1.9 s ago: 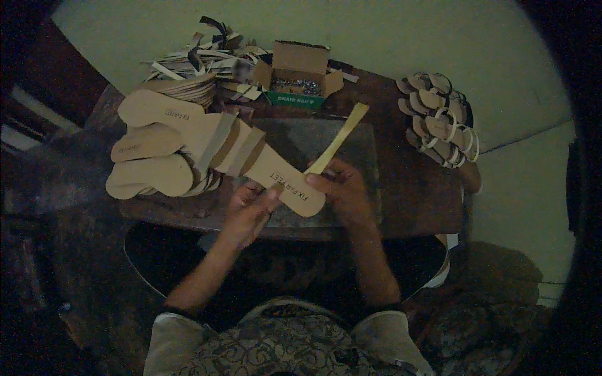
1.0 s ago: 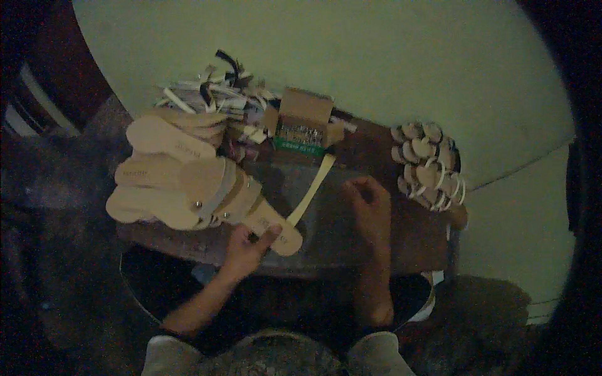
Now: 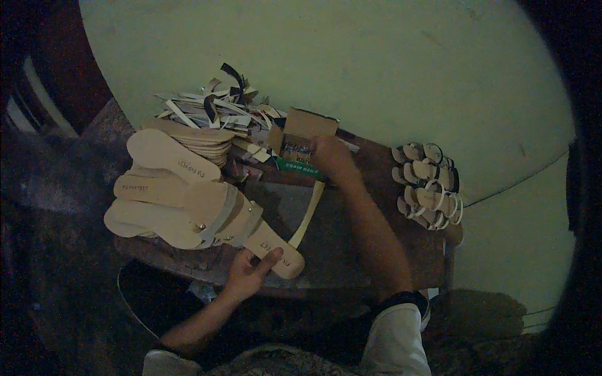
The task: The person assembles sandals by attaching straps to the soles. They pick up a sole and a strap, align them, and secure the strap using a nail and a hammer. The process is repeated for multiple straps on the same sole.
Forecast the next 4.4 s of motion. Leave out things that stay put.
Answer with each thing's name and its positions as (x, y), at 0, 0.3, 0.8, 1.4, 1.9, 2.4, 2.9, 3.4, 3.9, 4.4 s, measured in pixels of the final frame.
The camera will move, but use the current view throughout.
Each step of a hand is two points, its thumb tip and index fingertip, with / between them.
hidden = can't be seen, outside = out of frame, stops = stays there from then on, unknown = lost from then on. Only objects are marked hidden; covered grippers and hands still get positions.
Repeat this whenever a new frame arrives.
tan sandal sole with front straps: (243, 227) (244, 227) (242, 226) (243, 226) (238, 225) (232, 225) (230, 224) (230, 225) stops
long beige strap: (309, 213) (309, 214) (308, 214) (307, 214) (303, 209) (295, 204) (309, 202) (305, 203) stops
right hand: (318, 152)/(316, 150) (324, 145)/(320, 144) (321, 148)/(323, 147) (319, 148)/(320, 145) (310, 227)/(310, 219) (290, 253)/(292, 246) stops

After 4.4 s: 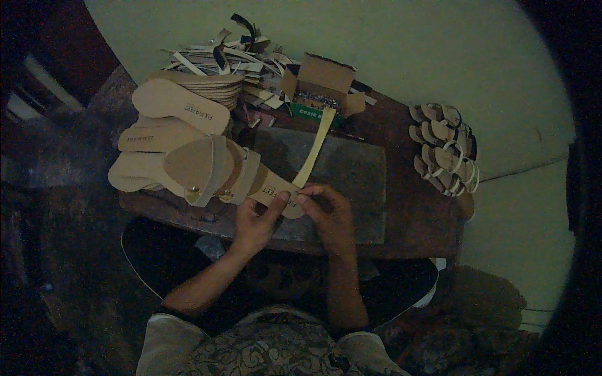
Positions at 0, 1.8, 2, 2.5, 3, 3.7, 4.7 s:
tan sandal sole with front straps: (235, 177) (232, 177) (232, 177) (236, 174) (243, 171) (237, 163) (239, 178)
long beige strap: (316, 149) (316, 151) (319, 152) (315, 155) (330, 142) (300, 240) (302, 173)
left hand: (284, 197)/(285, 197) (282, 195)/(284, 194) (283, 197)/(283, 196) (280, 197)/(281, 193) (280, 191)/(283, 190) (277, 178)/(280, 181) (268, 182)/(271, 175)
right hand: (301, 201)/(303, 197) (296, 194)/(300, 184) (296, 195)/(298, 187) (296, 195)/(298, 186) (297, 195)/(300, 185) (301, 246)/(301, 209) (287, 202)/(293, 194)

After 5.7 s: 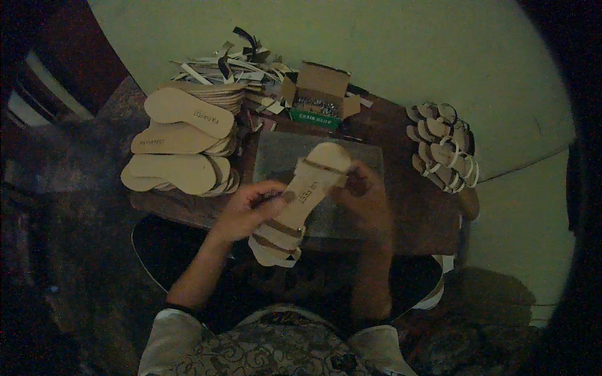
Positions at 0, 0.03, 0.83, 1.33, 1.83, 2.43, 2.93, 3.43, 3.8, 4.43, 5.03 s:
tan sandal sole with front straps: (300, 203) (297, 205) (295, 217) (295, 220) (289, 218) (284, 218) (282, 214) (286, 203) stops
long beige strap: (318, 173) (315, 177) (298, 176) (301, 178) (302, 176) (294, 177) (291, 171) (294, 160) (295, 162) (294, 163) (292, 154)
left hand: (285, 202)/(289, 191) (289, 207)/(292, 196) (293, 201)/(296, 195) (293, 202)/(295, 196) (291, 192)/(294, 184) (285, 190)/(287, 186) (282, 185)/(286, 184) (286, 173)/(289, 173) (285, 177)/(290, 176) (285, 178)/(288, 176) (283, 175)/(287, 172)
right hand: (331, 190)/(335, 169) (326, 191)/(329, 170) (312, 185)/(318, 170) (314, 187)/(321, 174) (314, 187)/(322, 172) (310, 193)/(319, 175) (328, 107)/(329, 101) (307, 108)/(310, 105) (325, 107)/(329, 104) (328, 105)/(333, 105) (342, 130)/(346, 124)

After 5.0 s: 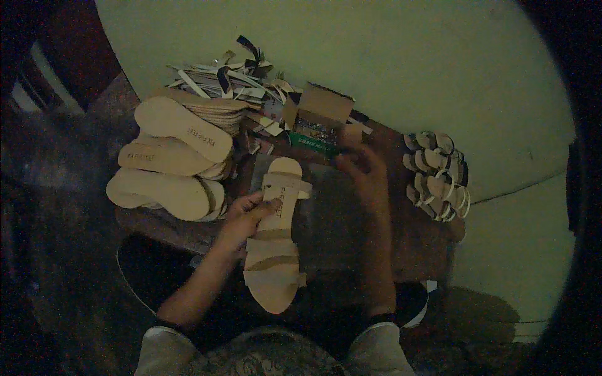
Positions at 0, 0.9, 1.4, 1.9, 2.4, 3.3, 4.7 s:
long beige strap: (287, 182) (299, 216) (298, 218) (293, 216) (295, 217) (292, 216) (285, 217)
left hand: (277, 204)/(281, 200) (286, 225)/(290, 214) (284, 225)/(288, 213) (284, 226)/(283, 210) (284, 225)/(287, 212) (283, 223)/(286, 210) (278, 223)/(282, 207)
right hand: (340, 159)/(344, 152) (321, 213)/(332, 209) (322, 218)/(324, 212) (313, 219)/(311, 213) (316, 217)/(314, 211) (312, 215)/(310, 208) (306, 212)/(308, 201)

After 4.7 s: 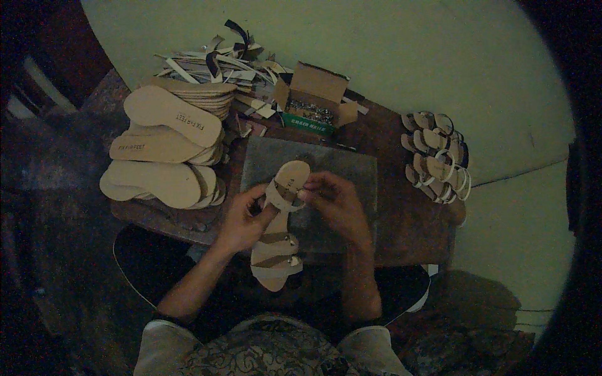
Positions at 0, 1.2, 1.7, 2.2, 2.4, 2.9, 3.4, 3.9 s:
long beige strap: (281, 201) (283, 186) (284, 182) (287, 185) (285, 187) (287, 189) (282, 179) (290, 173)
left hand: (274, 208)/(278, 191) (277, 198)/(278, 192) (283, 200)/(273, 193) (283, 202)/(282, 193) (281, 202)/(279, 192) (279, 199)/(278, 184) (277, 197)/(278, 187) (288, 196)/(288, 194)
right hand: (303, 196)/(306, 184) (305, 200)/(310, 181) (300, 194)/(307, 179) (301, 195)/(299, 184) (302, 197)/(298, 180) (299, 197)/(300, 176) (297, 193)/(306, 175) (316, 234)/(309, 225)

